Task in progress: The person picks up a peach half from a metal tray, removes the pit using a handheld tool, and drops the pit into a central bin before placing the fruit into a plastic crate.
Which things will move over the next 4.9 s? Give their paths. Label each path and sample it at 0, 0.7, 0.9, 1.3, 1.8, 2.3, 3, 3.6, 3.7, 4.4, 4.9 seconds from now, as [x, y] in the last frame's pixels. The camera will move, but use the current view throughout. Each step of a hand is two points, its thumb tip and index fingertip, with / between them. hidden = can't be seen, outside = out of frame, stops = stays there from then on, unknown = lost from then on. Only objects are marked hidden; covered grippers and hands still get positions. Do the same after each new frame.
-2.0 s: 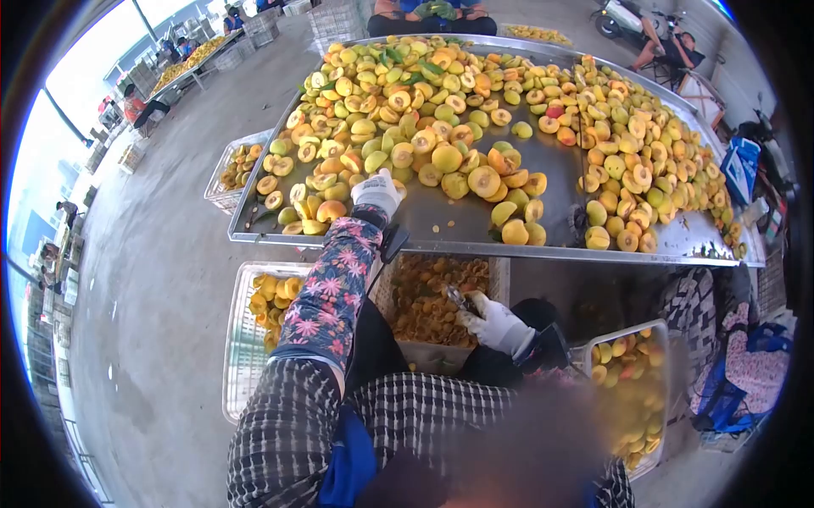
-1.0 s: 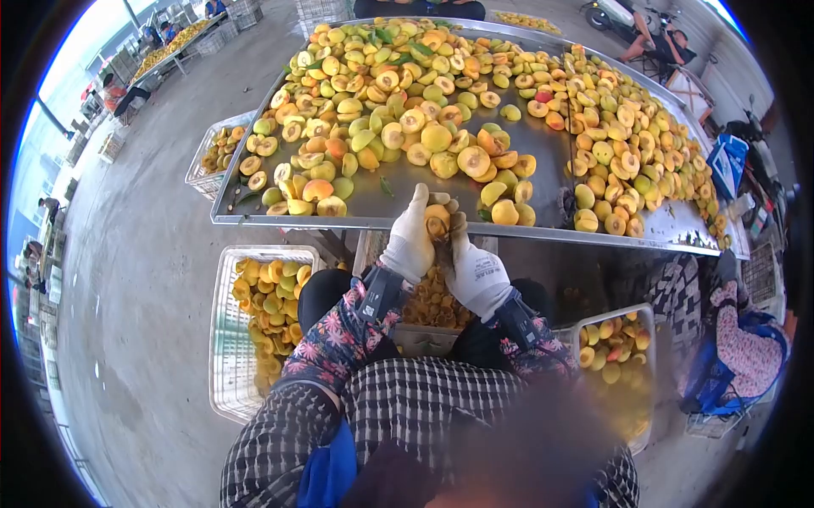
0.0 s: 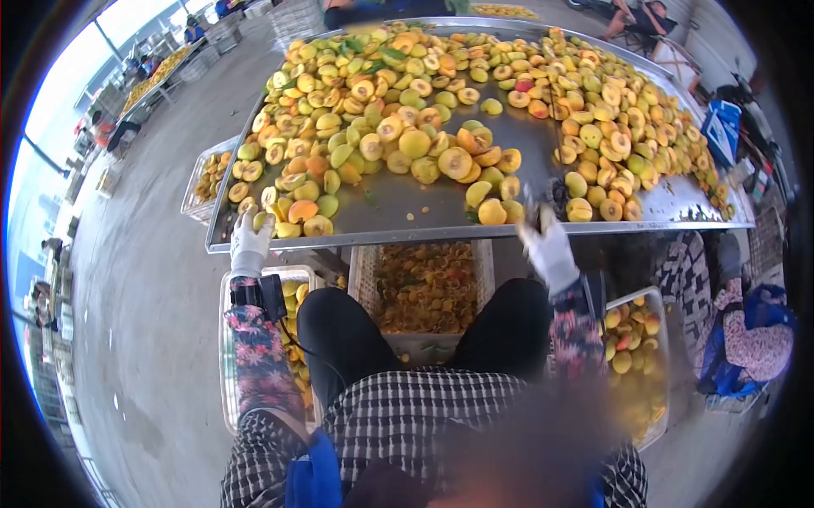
metal pitting tool: [530, 206] [476, 120] [471, 125] [458, 180] [432, 366] [431, 242] [427, 264] [430, 286] [429, 279] [429, 283] [440, 283]
large orange peach half: [455, 163] [455, 163] [455, 163] [437, 184] [406, 231] [416, 246] [417, 249] [424, 260] [424, 256] [429, 263] [415, 263]
peach pit: hidden hidden hidden hidden [405, 233] [412, 241] [422, 251] hidden hidden hidden [436, 269]
left hand: [274, 217]/[257, 205] [338, 204]/[330, 188] [369, 207]/[366, 193] [392, 190]/[415, 178] [369, 208]/[394, 204] [401, 234]/[414, 218] [386, 228]/[407, 222] [404, 229]/[430, 240] [401, 223]/[429, 236] [415, 231]/[433, 246] [394, 226]/[415, 234]
right hand: [520, 226]/[526, 217] [467, 135]/[482, 127] [465, 146]/[479, 128] [443, 198]/[448, 178] [449, 319]/[434, 313] [430, 270]/[435, 247] [434, 290]/[442, 269] [431, 304]/[439, 293] [435, 298]/[443, 285] [434, 297]/[431, 304] [445, 292]/[433, 299]

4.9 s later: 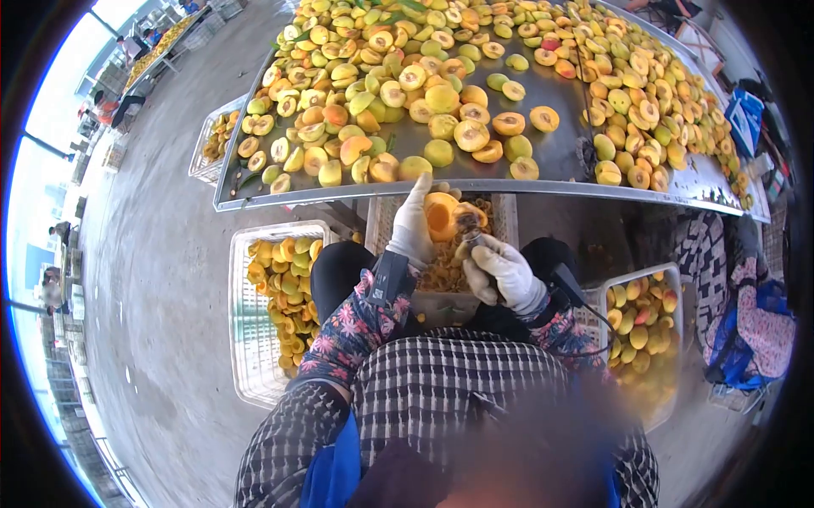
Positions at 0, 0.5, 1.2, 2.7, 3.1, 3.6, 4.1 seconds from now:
metal pitting tool: [472, 236] [472, 257] [472, 242] [463, 218] [457, 221] [459, 222] [456, 237]
greenish-yellow peach half: [415, 169] [415, 169] [414, 162] [437, 200] [436, 197] [437, 203] [446, 210]
peach pit: [467, 221] [458, 240] hidden hidden hidden hidden hidden
left hand: [420, 174]/[441, 184] [284, 177]/[278, 169] [414, 143]/[415, 135] [410, 159]/[441, 167] [405, 166]/[427, 171] [404, 171]/[437, 178] [437, 176]/[455, 194]
right hand: [476, 246]/[462, 254] [472, 265]/[475, 245] [475, 256]/[479, 226] [469, 233]/[471, 205] [460, 240]/[467, 212] [459, 244]/[466, 219] [458, 258]/[462, 234]

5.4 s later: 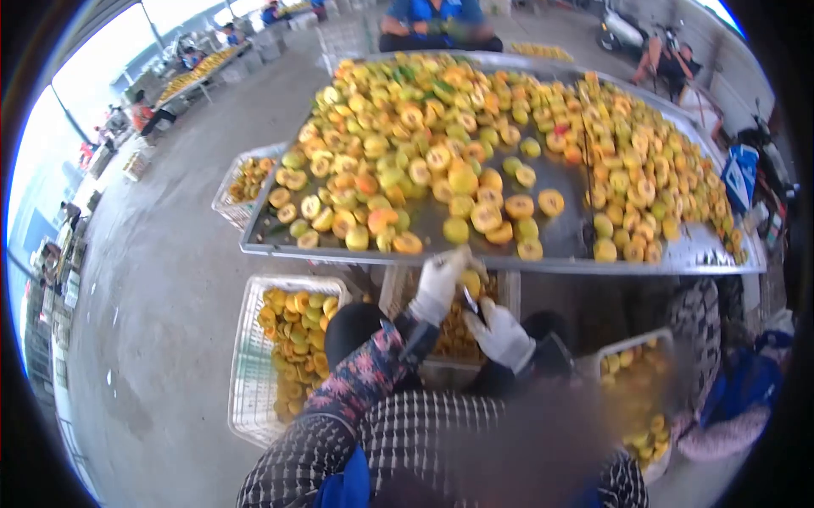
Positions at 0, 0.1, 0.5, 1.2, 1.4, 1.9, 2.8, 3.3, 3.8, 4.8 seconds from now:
metal pitting tool: [471, 302] [470, 301] [468, 298] [466, 295] [465, 296] [481, 311] [474, 320] [495, 270] [478, 294] [485, 293]
greenish-yellow peach half: [469, 282] [467, 279] [467, 272] [465, 277] [464, 282] [419, 274] hidden hidden hidden hidden
orange peach half: [486, 217] [486, 217] [486, 217] [486, 217] [486, 217] [486, 217] [475, 235] [467, 247] [465, 268] [483, 273]
left hand: [463, 250]/[477, 270] [457, 241]/[473, 263] [449, 233]/[465, 246] [441, 232]/[468, 257] [445, 235]/[468, 259] [393, 242]/[418, 244] [496, 239]/[502, 232] [449, 217]/[474, 221] [447, 233]/[474, 242] [474, 238]/[491, 253]
right hand: [469, 317]/[478, 312] [467, 316]/[476, 307] [463, 308]/[472, 302] [466, 309]/[472, 308] [464, 309]/[458, 322] [484, 324]/[484, 313] [479, 333]/[482, 309] [494, 294]/[501, 272] [475, 307]/[486, 288] [494, 302]/[480, 312]

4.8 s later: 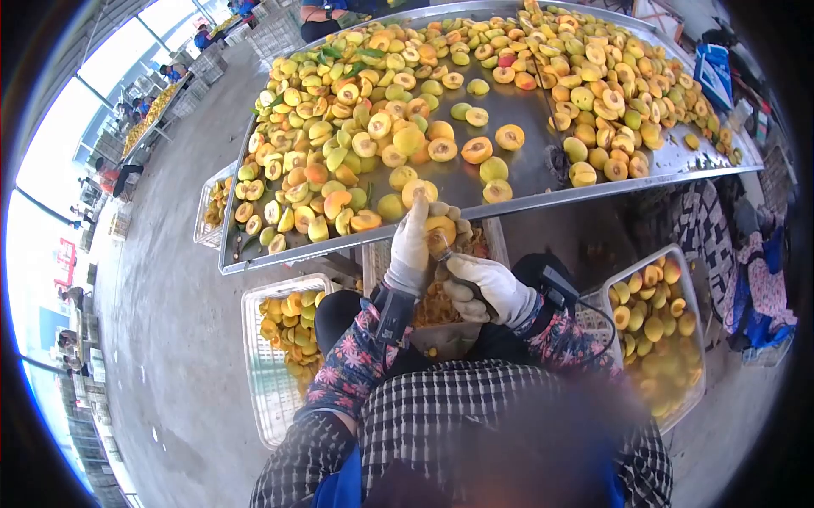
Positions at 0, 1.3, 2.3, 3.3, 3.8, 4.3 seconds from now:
metal pitting tool: [441, 253] [479, 248] [432, 220] [444, 246] [439, 256] [446, 251]
orange peach half: [477, 150] [481, 148] [401, 205] [426, 226] [436, 237] [444, 237]
left hand: [415, 198]/[441, 208] [480, 143]/[481, 120] [363, 181]/[390, 172] [388, 191]/[425, 196] [415, 201]/[438, 218] [421, 197]/[446, 215]
right hand: [454, 260]/[443, 275] [475, 262]/[473, 261] [438, 250]/[438, 224] [446, 261]/[448, 241] [440, 277]/[438, 265] [450, 267]/[441, 278]

